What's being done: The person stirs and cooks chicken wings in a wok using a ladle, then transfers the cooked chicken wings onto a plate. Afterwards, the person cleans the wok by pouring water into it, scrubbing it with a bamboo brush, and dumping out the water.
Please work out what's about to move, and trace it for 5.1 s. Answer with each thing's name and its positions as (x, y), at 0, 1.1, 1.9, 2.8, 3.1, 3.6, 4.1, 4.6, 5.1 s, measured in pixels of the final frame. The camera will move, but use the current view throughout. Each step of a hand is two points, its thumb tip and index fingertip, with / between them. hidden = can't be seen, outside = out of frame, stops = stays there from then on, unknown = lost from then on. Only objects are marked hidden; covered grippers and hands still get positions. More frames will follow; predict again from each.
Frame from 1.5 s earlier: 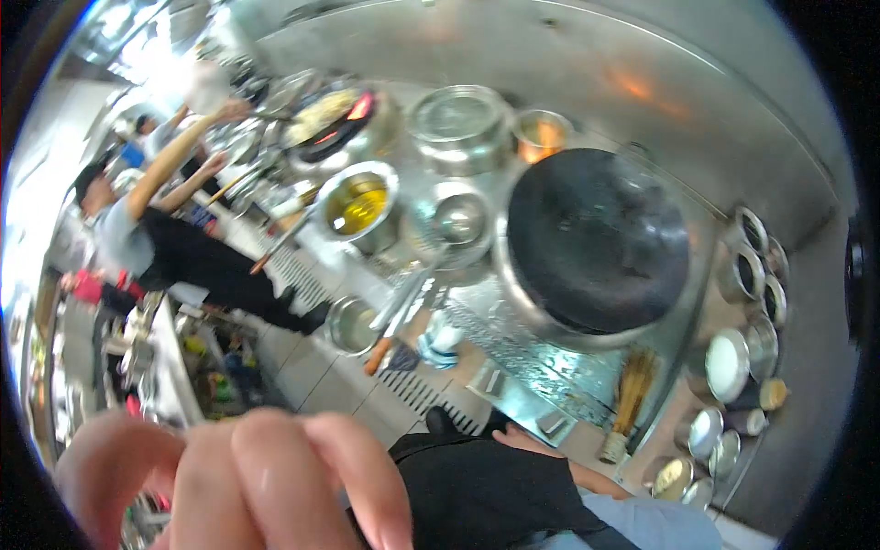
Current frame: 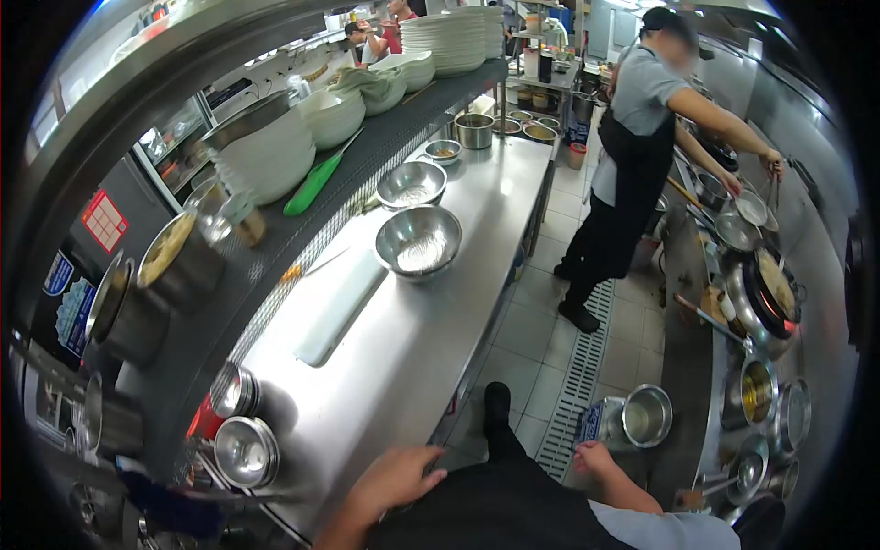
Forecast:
steel ladle with wooden grip: (725, 484) (725, 484) (725, 484) (725, 484) (725, 484) (771, 513) hidden hidden hidden
small steel bowl: (443, 150) hidden (414, 240) (314, 366) (425, 361) (620, 512) hidden hidden hidden
small white serving dish: hidden hidden (474, 313) (351, 391) stops

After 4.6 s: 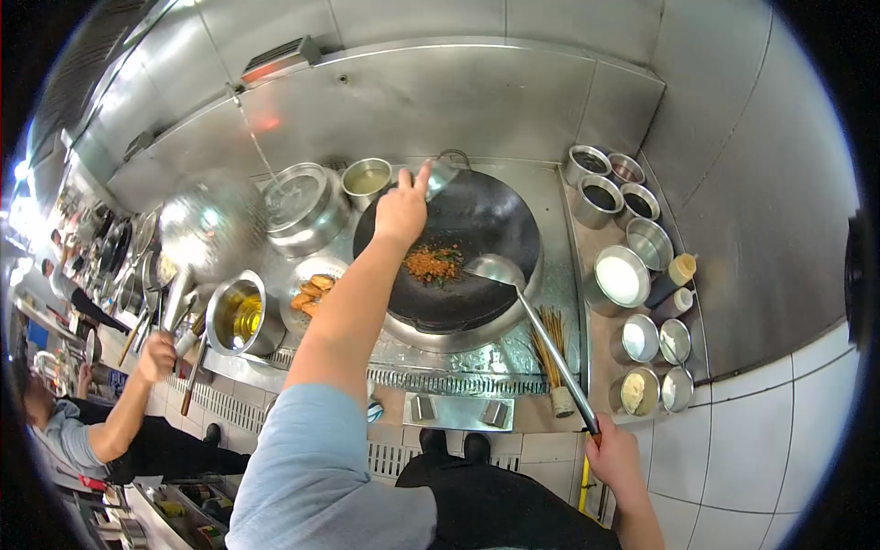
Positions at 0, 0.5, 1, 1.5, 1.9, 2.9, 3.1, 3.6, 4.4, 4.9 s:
steel ladle with wooden grip: (536, 323) (543, 271) (525, 254) (500, 260) (493, 285) (459, 295) (478, 284) (488, 313) (449, 298) (479, 332)
perforated steel strainer: (314, 293) (314, 293) (314, 293) (314, 293) (321, 310) (377, 232) (333, 227) (317, 311) (314, 301) (314, 301)
small steel bowl: (436, 179) (273, 409) outside hidden hidden hidden hidden hidden hidden hidden
blue and white striped towel: (374, 410) (374, 410) (374, 410) (374, 410) (374, 410) (374, 410) (374, 410) (374, 410) (360, 399) (390, 363)
left hand: (418, 210)/(433, 180) (271, 441)/(250, 431) outside (279, 414)/(289, 417) (326, 377)/(330, 385) (359, 355)/(354, 344) (316, 359)/(301, 340) (309, 387)/(311, 389) (356, 388)/(355, 383) (377, 337)/(402, 349)
right hand: (588, 437)/(596, 419) (581, 344)/(578, 322) (576, 330)/(576, 311) (532, 327)/(536, 309) (570, 334)/(570, 311) (477, 365)/(475, 358) (500, 365)/(500, 362) (515, 389)/(516, 381) (476, 363)/(478, 357) (535, 419)/(534, 393)

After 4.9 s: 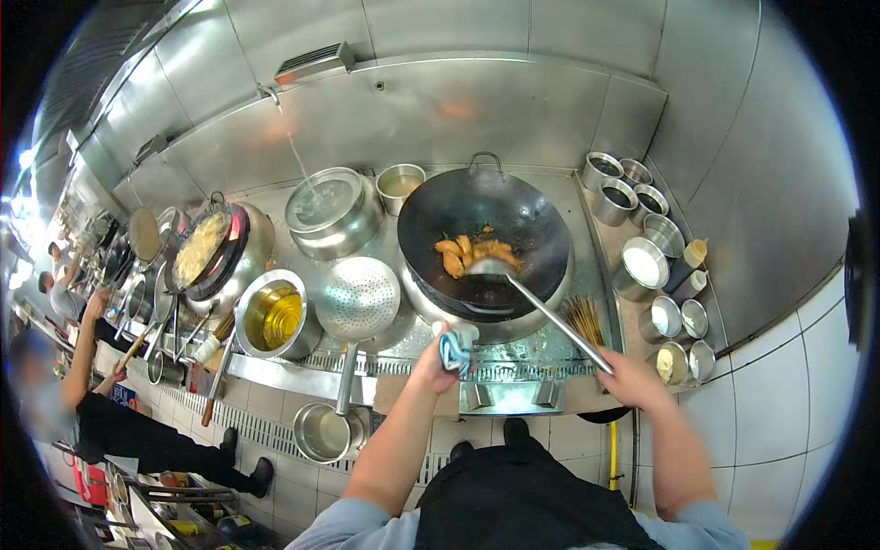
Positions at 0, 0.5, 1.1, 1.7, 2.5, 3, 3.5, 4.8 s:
black wok: (483, 241) (486, 238) (486, 272) (489, 262) (489, 241) stops
steel ladle with wooden grip: (543, 308) (576, 288) (572, 280) (558, 270) (566, 245) (575, 258) (595, 318) (534, 269)
blue and white striped towel: (455, 348) (499, 317) (502, 382) (499, 363) (492, 319) (487, 326) (516, 330) (508, 318)
left hand: (440, 323)/(466, 334) (490, 304)/(497, 304) (492, 353)/(501, 353) (488, 336)/(495, 336) (485, 298)/(493, 304) (480, 303)/(489, 314) (503, 309)/(511, 310) (497, 308)/(495, 310)
right hand: (602, 380)/(597, 358) (649, 356)/(645, 332) (643, 340)/(635, 309) (637, 341)/(622, 306) (609, 303)/(606, 273) (620, 333)/(617, 301) (686, 363)/(673, 333) (616, 307)/(597, 278)

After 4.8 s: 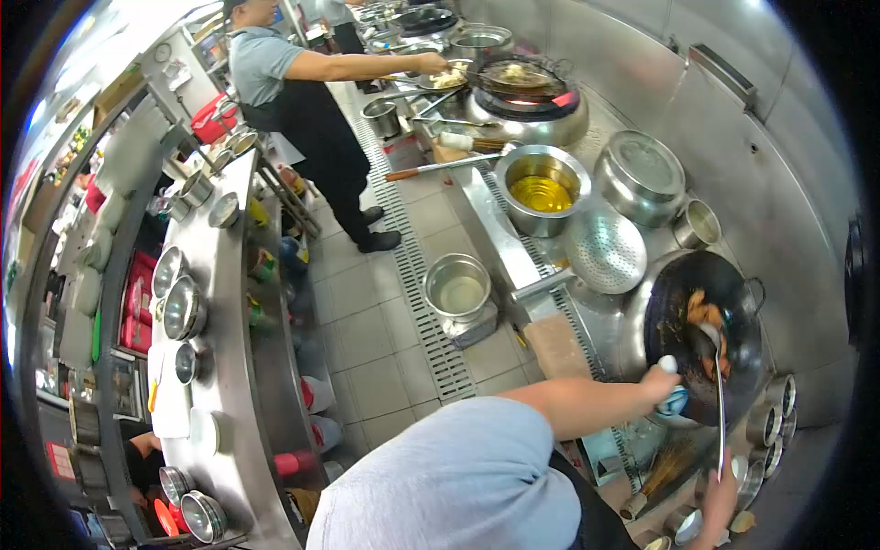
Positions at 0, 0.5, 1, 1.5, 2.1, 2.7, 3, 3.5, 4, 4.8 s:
black wok: (704, 337) (721, 334) (705, 350) (725, 343) (717, 352) (715, 358) (712, 352) (717, 363) (719, 395) (628, 492)
steel ladle with wooden grip: (720, 392) (711, 433) (737, 397) (735, 399) (707, 455) (712, 445) (712, 414) (756, 463) (734, 513) outside
blue and white striped towel: (671, 395) (668, 380) (628, 411) (667, 383) (653, 408) (655, 395) (651, 393) (669, 391) (671, 417) (550, 517)
left hand: (677, 381)/(670, 379) (677, 367)/(678, 374) (654, 384)/(653, 390) (682, 363)/(678, 374) (673, 381)/(675, 389) (663, 379)/(666, 387) (660, 377)/(663, 384) (681, 365)/(688, 377) (680, 397)/(685, 410) (563, 493)/(567, 506)
right hand: (713, 478)/(730, 448) (685, 529)/(705, 505) (707, 482)/(724, 463) (700, 461)/(715, 449) outside/(705, 528) (690, 536)/(708, 516) (683, 493)/(700, 483) (642, 542)/(662, 538) outside outside

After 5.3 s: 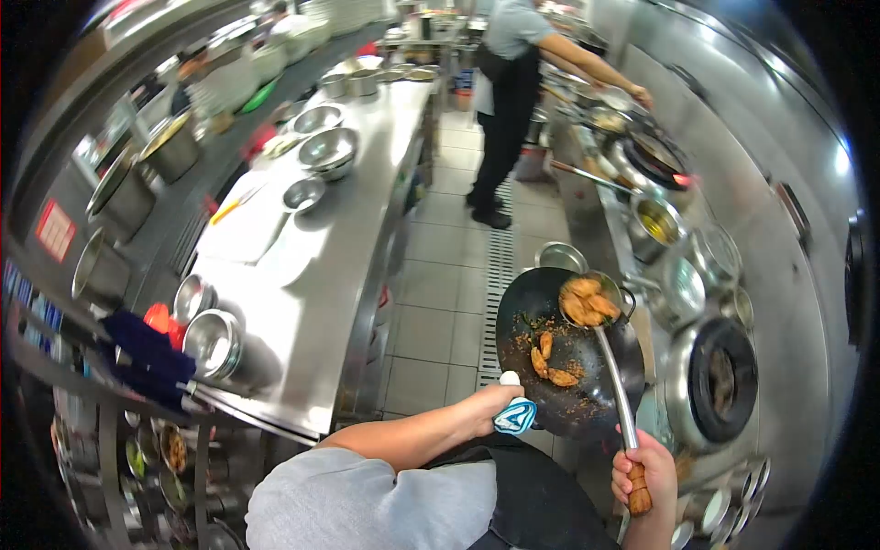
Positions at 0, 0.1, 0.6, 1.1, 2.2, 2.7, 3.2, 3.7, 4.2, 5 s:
black wok: (569, 352) (535, 338) (430, 305) (431, 306) (511, 281) (499, 349) (492, 338) (484, 303) (414, 333) (384, 315)
steel ladle with wooden grip: (612, 378) (558, 340) (289, 282) (320, 245) (597, 331) (508, 382) (553, 368) (506, 323) (333, 292) (346, 243)
blue and white striped towel: (514, 412) (486, 408) (405, 394) (400, 386) (487, 349) (470, 393) (464, 411) (458, 380) (405, 419) (371, 401)
left hand: (523, 393)/(526, 398) (494, 388)/(498, 392) (406, 371)/(412, 375) (405, 362)/(412, 368) (481, 325)/(490, 331) (469, 373)/(476, 376) (463, 391)/(465, 393) (452, 359)/(453, 358) (400, 396)/(408, 399) (368, 377)/(375, 380)
right hand: (629, 452)/(618, 428) (603, 422)/(584, 397) (315, 312)/(322, 313) (377, 324)/(373, 285) (589, 423)/(605, 391) (532, 409)/(534, 403) (564, 412)/(565, 406) (547, 380)/(535, 365) (374, 330)/(359, 316) (402, 317)/(400, 279)

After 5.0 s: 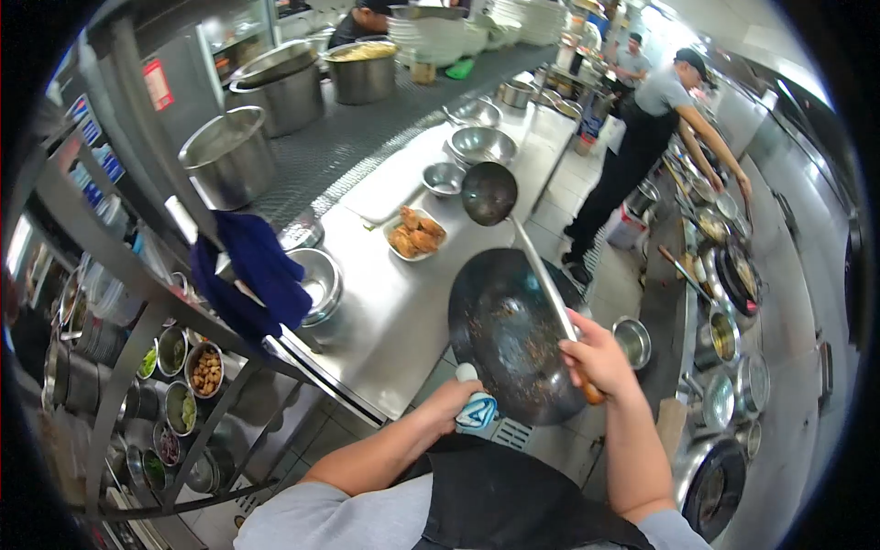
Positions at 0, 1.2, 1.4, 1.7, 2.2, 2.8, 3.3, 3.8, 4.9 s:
black wok: (523, 335) (575, 353) (570, 355) (570, 361) (575, 357) (552, 318) (507, 328) (554, 328) (732, 488)
steel ladle with wooden grip: (533, 261) (600, 405) (617, 401) (631, 422) (625, 419) (579, 398) (480, 249) (591, 297) (763, 512)
blue and white striped towel: (476, 408) (526, 424) (518, 419) (513, 418) (520, 420) (504, 396) (462, 404) (502, 399) (703, 487)
left hand: (484, 386)/(487, 390) (534, 400)/(525, 389) (526, 395)/(516, 383) (520, 395)/(519, 393) (526, 396)/(524, 392) (505, 370)/(504, 364) (466, 377)/(467, 373) (511, 373)/(512, 371) (715, 478)/(712, 483)
right hand: (565, 350)/(564, 313) (597, 447)/(593, 431) (628, 461)/(617, 440) (645, 484)/(636, 459) (642, 487)/(627, 462) (596, 457)/(586, 430) (528, 349)/(525, 303) (595, 417)/(600, 411) (724, 536)/(730, 534)

